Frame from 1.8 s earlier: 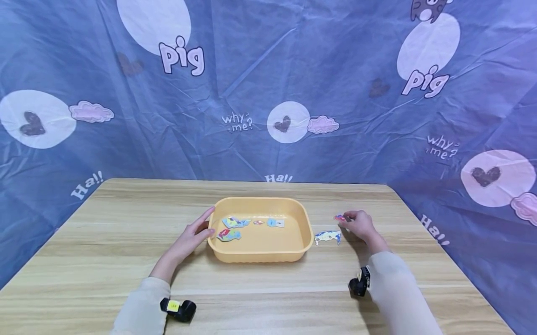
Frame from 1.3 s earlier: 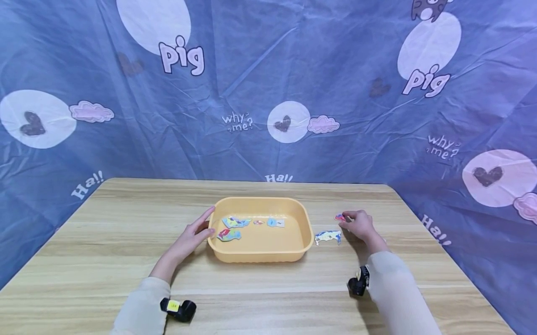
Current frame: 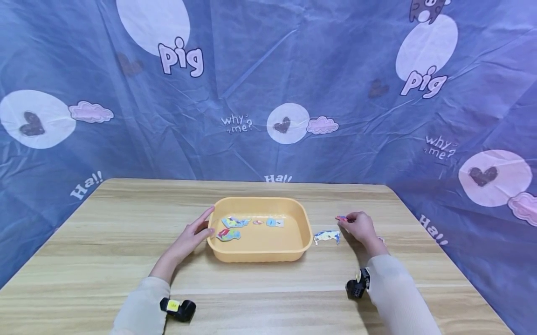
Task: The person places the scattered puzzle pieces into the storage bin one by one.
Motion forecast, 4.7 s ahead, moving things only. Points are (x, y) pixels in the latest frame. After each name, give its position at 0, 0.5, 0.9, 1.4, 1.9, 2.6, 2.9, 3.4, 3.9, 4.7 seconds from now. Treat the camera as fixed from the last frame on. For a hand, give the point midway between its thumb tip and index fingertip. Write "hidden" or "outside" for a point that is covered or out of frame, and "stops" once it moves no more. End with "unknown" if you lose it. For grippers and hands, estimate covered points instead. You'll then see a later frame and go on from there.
pink puzzle piece: (341, 219) (341, 215) (337, 211) (330, 203) (321, 196) (305, 189) (298, 190) (283, 194) (271, 200) (254, 204)
right hand: (350, 222) (349, 218) (344, 215) (336, 207) (327, 199) (310, 192) (303, 192) (288, 196) (274, 203) (258, 209)

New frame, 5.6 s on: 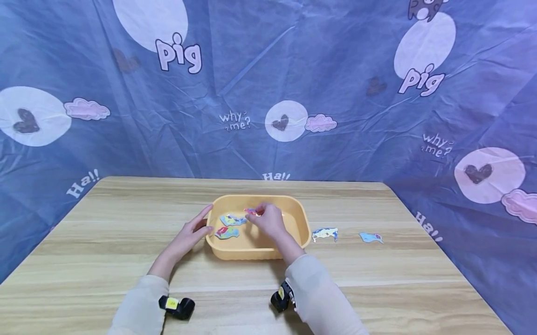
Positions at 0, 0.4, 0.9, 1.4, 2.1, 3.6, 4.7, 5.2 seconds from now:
pink puzzle piece: (252, 212) (250, 213) (250, 218) (249, 222) (249, 227) (250, 231) stops
right hand: (255, 216) (255, 218) (256, 223) (255, 228) (254, 231) (255, 223) (285, 200) (317, 204)

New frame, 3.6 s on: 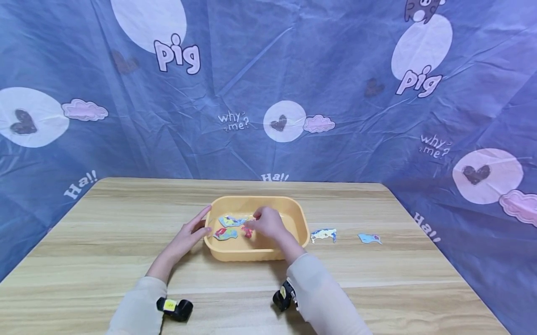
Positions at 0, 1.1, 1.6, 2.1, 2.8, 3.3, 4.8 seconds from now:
right hand: (253, 224) (283, 200) (315, 204) (349, 212) (385, 230) (390, 239) (386, 240)

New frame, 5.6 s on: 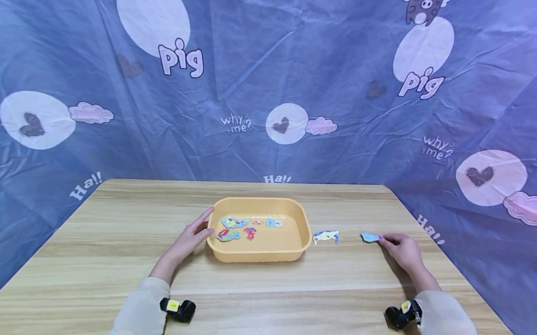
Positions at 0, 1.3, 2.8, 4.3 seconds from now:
light blue puzzle piece: (371, 237) (344, 210) (285, 198) (266, 220)
right hand: (390, 240) (360, 213) (300, 202) (280, 221)

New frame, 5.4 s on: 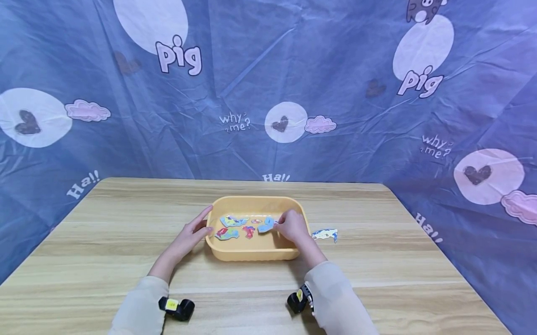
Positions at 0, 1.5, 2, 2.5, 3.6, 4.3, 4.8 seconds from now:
right hand: (281, 228) (281, 223) (280, 217) (287, 207) (325, 214) (331, 229) (331, 233)

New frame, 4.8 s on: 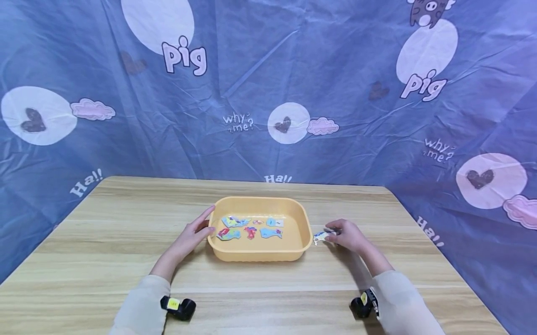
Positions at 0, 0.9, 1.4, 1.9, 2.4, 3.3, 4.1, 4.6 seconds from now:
white and blue puzzle piece: (326, 236) (325, 235) (325, 234) (325, 234) (324, 232) (326, 221) (314, 206) (292, 204)
right hand: (332, 235) (330, 237) (330, 239) (331, 239) (331, 237) (335, 223) (320, 208) (296, 205)

